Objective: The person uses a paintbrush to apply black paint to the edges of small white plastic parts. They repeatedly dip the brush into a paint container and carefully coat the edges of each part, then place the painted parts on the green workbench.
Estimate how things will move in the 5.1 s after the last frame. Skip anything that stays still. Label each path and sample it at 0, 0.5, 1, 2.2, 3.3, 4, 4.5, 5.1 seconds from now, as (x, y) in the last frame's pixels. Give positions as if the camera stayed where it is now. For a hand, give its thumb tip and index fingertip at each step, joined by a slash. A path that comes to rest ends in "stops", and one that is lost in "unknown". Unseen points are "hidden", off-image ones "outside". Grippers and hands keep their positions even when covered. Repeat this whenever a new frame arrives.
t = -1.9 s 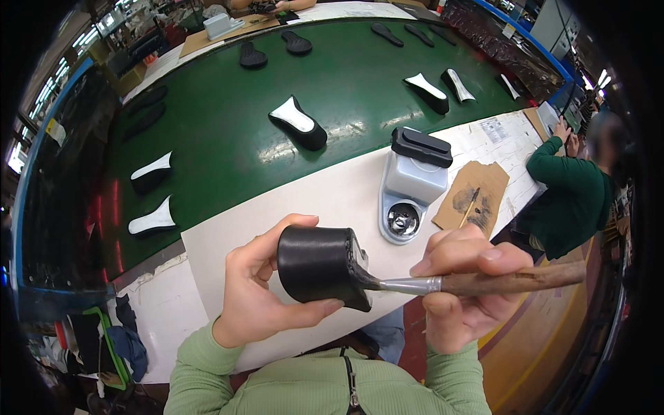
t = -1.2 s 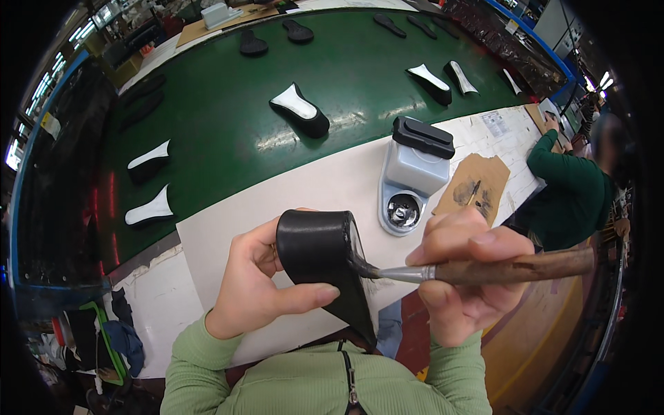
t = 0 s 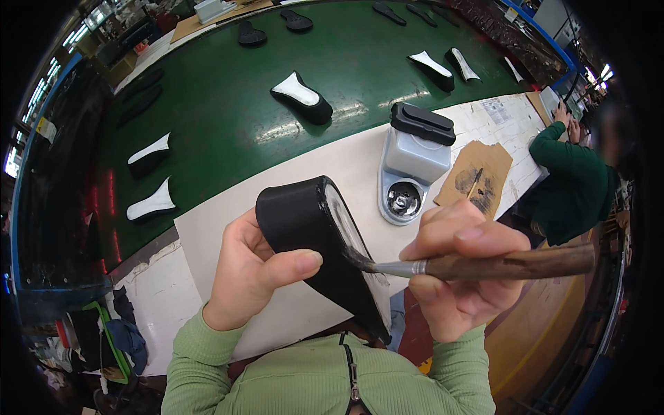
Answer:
wooden-handled paintbrush: (473, 267) (469, 282) (422, 283) (432, 193) (479, 233) (477, 241) (474, 249) (470, 262)
black and white wedge sole: (326, 251) (318, 244) (321, 252) (311, 250) (340, 232) (331, 225) (324, 216) (314, 209)
left hand: (317, 254)/(310, 207) (298, 244)/(298, 200) (277, 228)/(313, 201) (289, 234)/(304, 217) (343, 273)/(316, 179) (337, 264)/(299, 174) (328, 253)/(295, 168) (317, 240)/(287, 162)
right hand: (404, 275)/(440, 236) (406, 306)/(438, 261) (378, 279)/(411, 272) (424, 197)/(428, 183) (454, 249)/(509, 201) (434, 256)/(500, 206) (427, 267)/(494, 214) (422, 283)/(486, 229)

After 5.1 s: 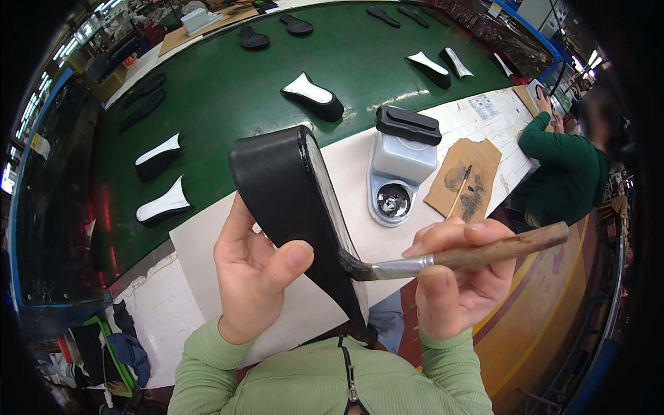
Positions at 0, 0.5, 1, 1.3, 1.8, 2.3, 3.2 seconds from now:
wooden-handled paintbrush: (456, 258) (457, 275) (459, 298) (455, 320) (465, 332) (461, 293) (417, 360)
black and white wedge sole: (302, 216) (292, 205) (289, 199) (293, 199) (295, 199) (299, 207) (302, 205)
left hand: (305, 245)/(274, 171) (289, 234)/(260, 168) (277, 213)/(254, 158) (280, 200)/(260, 156) (278, 191)/(276, 156) (289, 202)/(272, 155) (278, 185)/(282, 158)
right hand: (410, 282)/(470, 225) (407, 293)/(471, 240) (400, 308)/(468, 272) (390, 325)/(459, 303) (404, 341)/(482, 317) (399, 305)/(463, 267) (377, 348)/(416, 369)

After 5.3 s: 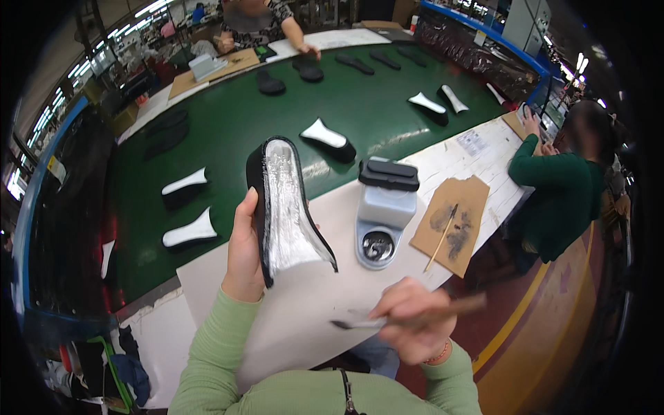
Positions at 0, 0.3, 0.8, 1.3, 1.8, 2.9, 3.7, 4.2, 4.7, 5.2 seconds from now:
wooden-handled paintbrush: (411, 317) (462, 246) (497, 259) (496, 253) (475, 249) (460, 249) (452, 251) (458, 255) (450, 252) (441, 248)
black and white wedge sole: (287, 210) (361, 104) (379, 102) (375, 108) stops
black and white wedge sole: (185, 188) (185, 188) (185, 188) (185, 188) (185, 188) (168, 154) (216, 210) (193, 181) (208, 181) (208, 181)
black and white wedge sole: (190, 232) (190, 232) (190, 232) (190, 232) (190, 232) (190, 232) (190, 232) (190, 232) (203, 217) (263, 237)
left hand: (252, 191)/(286, 171) (320, 110)/(336, 108) (363, 105)/(369, 105) (360, 104)/(362, 104) (197, 180)/(198, 170) (158, 152)/(173, 148) (204, 218)/(251, 203) (194, 193)/(184, 170) (204, 233)/(193, 209) (230, 236)/(272, 228)
right hand: (385, 325)/(399, 305) (467, 246)/(469, 235) (501, 259)/(503, 248) (503, 255)/(503, 240) (483, 254)/(482, 240) (466, 251)/(466, 238) (460, 252)/(459, 240) (464, 257)/(463, 245) (457, 254)/(456, 242) (436, 250)/(441, 240)

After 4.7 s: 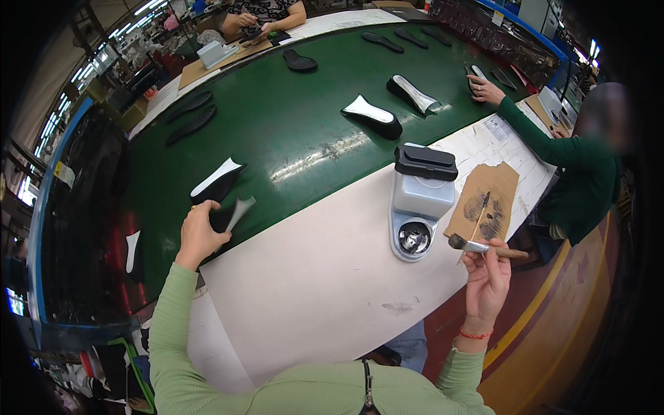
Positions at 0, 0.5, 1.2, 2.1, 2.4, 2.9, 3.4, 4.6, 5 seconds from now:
wooden-handled paintbrush: (488, 249) (479, 245) (440, 225) (449, 292) (462, 266) (475, 244) (479, 275) (467, 299) (488, 285)
black and white wedge sole: (228, 218) (301, 244) (339, 280) (361, 306) (362, 317) (364, 328) (363, 314) stops
left hand: (228, 231)/(214, 205) (259, 236)/(304, 225) (327, 278)/(337, 253) (359, 312)/(363, 250) (359, 327)/(373, 258) (358, 342)/(381, 278) (363, 324)/(375, 258) (366, 323)/(377, 254) (364, 326)/(378, 259)
right hand: (494, 251)/(493, 239) (475, 248)/(479, 237) (431, 233)/(447, 211) (416, 293)/(474, 274) (444, 280)/(491, 225) (472, 252)/(504, 202) (449, 286)/(529, 249) (422, 305)/(510, 279) (453, 297)/(548, 264)

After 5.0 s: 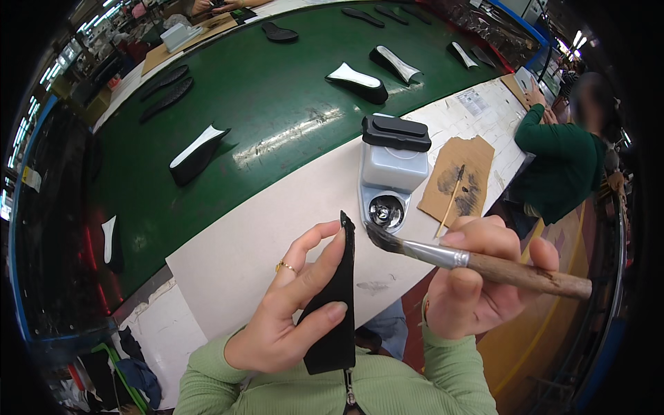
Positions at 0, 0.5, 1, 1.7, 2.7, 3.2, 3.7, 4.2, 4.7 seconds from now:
wooden-handled paintbrush: (477, 264) (462, 279) (452, 292) (453, 308) (418, 202) (404, 217) (437, 229) (431, 234) (426, 238)
black and white wedge sole: (333, 303) (331, 306) (331, 303) (330, 301) (301, 271) (326, 284) (331, 291) (328, 281) (323, 273)
left hand: (337, 312)/(347, 237) (338, 316)/(341, 232) (336, 312)/(331, 224) (332, 313)/(307, 208) (290, 249)/(301, 224) (318, 275)/(327, 230) (325, 288)/(332, 238) (320, 283)/(324, 227) (311, 275)/(305, 216)
right hand: (437, 278)/(544, 240) (405, 287)/(523, 247) (396, 298)/(514, 262) (391, 310)/(498, 273) (408, 208)/(421, 187) (408, 219)/(417, 179) (416, 246)/(471, 195) (409, 251)/(458, 187) (398, 254)/(446, 193)

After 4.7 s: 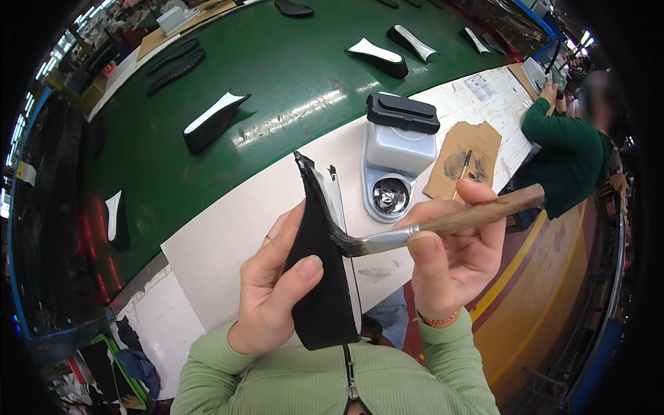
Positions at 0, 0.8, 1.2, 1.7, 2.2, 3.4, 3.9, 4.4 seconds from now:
wooden-handled paintbrush: (440, 226) (447, 198) (446, 211) (441, 218) (435, 224) (442, 265) (464, 204) (426, 186)
black and white wedge sole: (325, 261) (326, 264) (324, 263) (321, 258) (313, 254) (299, 246) (293, 232) (295, 229)
left hand: (311, 264)/(305, 198) (314, 270)/(313, 205) (314, 270)/(308, 209) (307, 265)/(296, 201) (300, 260)/(288, 197) (279, 252)/(258, 187) (269, 209)/(293, 198) (275, 225)/(293, 214)
right hand: (408, 244)/(462, 177) (433, 211)/(488, 144) (415, 227)/(483, 153) (405, 232)/(472, 159) (405, 237)/(461, 166) (403, 282)/(466, 213) (452, 209)/(474, 177) (414, 192)/(427, 171)

